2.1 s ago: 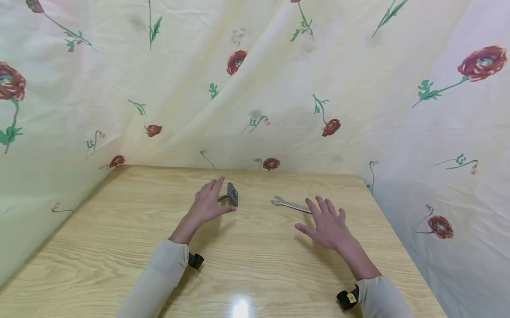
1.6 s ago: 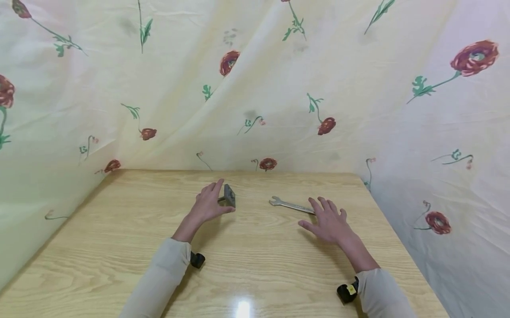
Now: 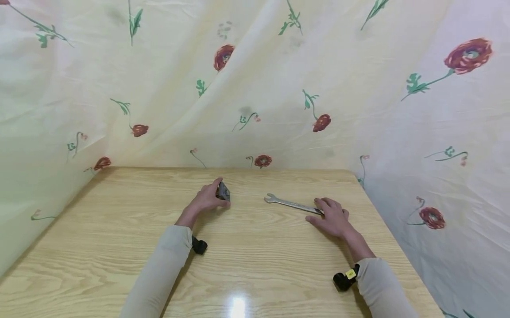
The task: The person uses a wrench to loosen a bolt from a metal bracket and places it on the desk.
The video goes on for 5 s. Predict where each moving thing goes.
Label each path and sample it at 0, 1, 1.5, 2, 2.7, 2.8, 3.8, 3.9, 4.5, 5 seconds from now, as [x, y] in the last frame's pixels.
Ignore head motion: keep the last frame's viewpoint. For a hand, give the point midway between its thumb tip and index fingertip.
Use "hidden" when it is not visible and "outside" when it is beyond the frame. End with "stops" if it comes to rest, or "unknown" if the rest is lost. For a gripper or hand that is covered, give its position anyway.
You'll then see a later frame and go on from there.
silver combination wrench: [299, 206] [299, 207] [299, 206] [298, 206] [297, 205] [297, 205] [293, 198] [291, 198] [278, 192] [270, 195]
right hand: [320, 207] [319, 209] [319, 209] [317, 208] [315, 209] [316, 209] [314, 203] [311, 202] [298, 198] [292, 200]

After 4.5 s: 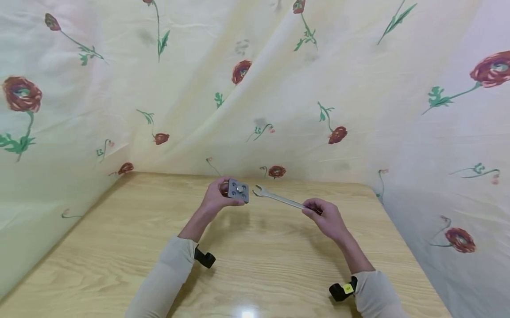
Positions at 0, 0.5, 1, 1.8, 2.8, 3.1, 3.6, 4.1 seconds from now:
gray square metal bracket with bolt: [238, 191] [243, 192] [244, 191] [250, 199] [255, 204] stops
silver combination wrench: [289, 202] [282, 204] [280, 204] [286, 206] [284, 193] [285, 193] [300, 189] [304, 197]
left hand: [248, 192] [253, 192] [253, 191] [260, 199] [265, 204] [266, 205] [267, 204] [265, 201]
right hand: [311, 209] [304, 211] [300, 211] [306, 211] [303, 190] [305, 188] [320, 186] [326, 198]

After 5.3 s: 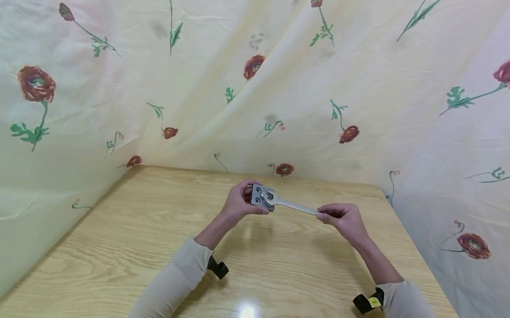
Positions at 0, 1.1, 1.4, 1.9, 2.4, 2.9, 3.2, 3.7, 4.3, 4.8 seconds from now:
silver combination wrench: [300, 208] [297, 210] [294, 211] [297, 206] [296, 198] [295, 191] [293, 187] [295, 189] [313, 194] [321, 202]
right hand: [326, 214] [319, 218] [316, 220] [319, 210] [319, 198] [314, 190] [312, 188] [319, 187] [333, 196] [339, 204]

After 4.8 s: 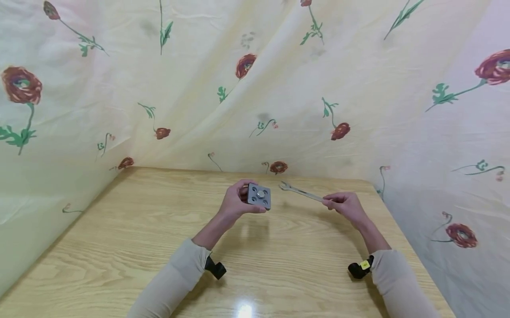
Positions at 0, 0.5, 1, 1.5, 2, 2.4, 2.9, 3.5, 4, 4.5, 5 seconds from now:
silver combination wrench: [313, 197] [318, 204] [321, 213] stops
right hand: [332, 200] [336, 208] [337, 216] [338, 217] [338, 218] [337, 219] [338, 209] [293, 198] [275, 200] stops

